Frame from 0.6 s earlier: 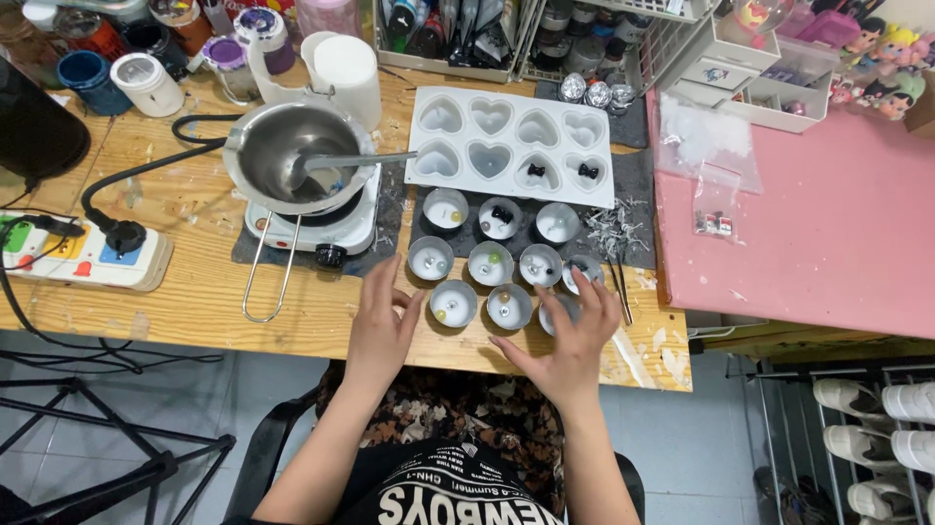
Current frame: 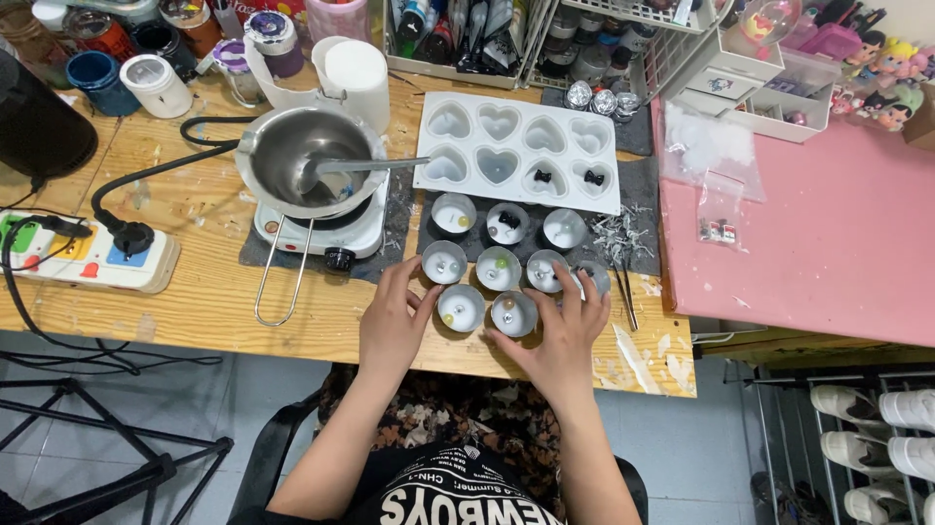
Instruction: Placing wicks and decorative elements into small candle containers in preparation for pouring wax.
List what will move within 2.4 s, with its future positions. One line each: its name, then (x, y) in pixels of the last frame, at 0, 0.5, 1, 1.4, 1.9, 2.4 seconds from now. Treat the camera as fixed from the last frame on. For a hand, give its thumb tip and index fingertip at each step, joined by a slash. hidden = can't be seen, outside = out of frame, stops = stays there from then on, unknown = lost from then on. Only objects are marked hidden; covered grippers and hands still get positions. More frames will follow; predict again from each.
left hand: (438, 292)/(418, 260) (433, 300)/(425, 273) (436, 303)/(427, 274) (436, 302)/(424, 273) (435, 300)/(424, 270) (376, 408)/(331, 404)
right hand: (489, 336)/(526, 295) (586, 296)/(613, 275) (600, 300)/(613, 263) (591, 309)/(610, 262) (606, 301)/(627, 265) (815, 448)/(842, 438)

